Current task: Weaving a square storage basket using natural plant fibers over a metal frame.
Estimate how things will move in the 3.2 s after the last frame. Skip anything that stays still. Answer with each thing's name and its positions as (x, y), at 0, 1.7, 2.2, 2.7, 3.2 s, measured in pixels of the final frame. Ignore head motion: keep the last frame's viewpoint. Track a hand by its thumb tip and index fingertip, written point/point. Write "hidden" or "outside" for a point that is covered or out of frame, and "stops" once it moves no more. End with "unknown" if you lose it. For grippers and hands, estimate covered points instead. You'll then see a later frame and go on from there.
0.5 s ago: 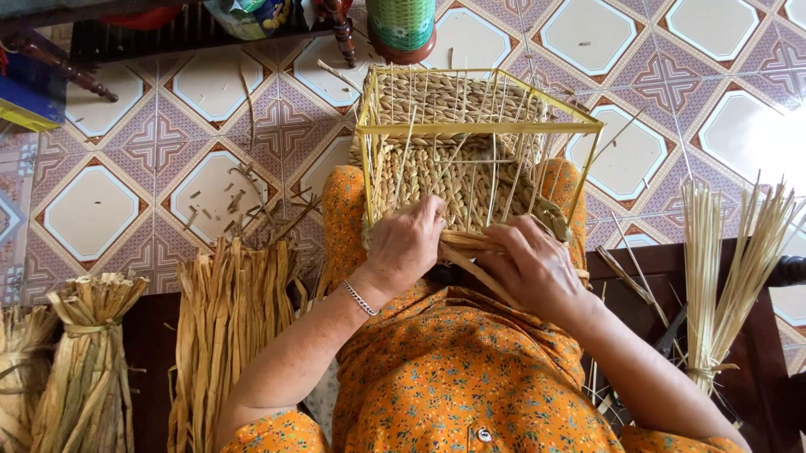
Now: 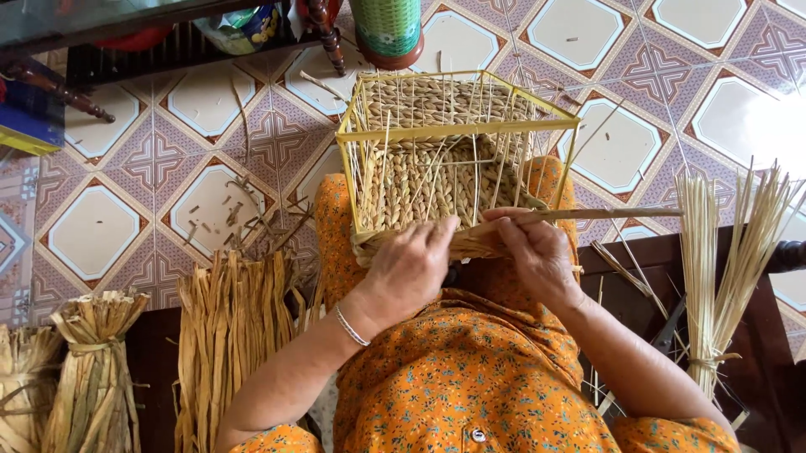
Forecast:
woven basket with yellow metal frame: (451, 171) (453, 171) (448, 180) (493, 154) (461, 171)
left hand: (436, 240)/(450, 215) (471, 228)/(465, 231) (415, 248)/(413, 236) (253, 296)/(244, 293) (341, 295)/(340, 294)
right hand: (502, 225)/(487, 215) (508, 233)/(507, 228) (637, 229)/(628, 240) (679, 225)/(686, 229) (485, 280)/(477, 260)

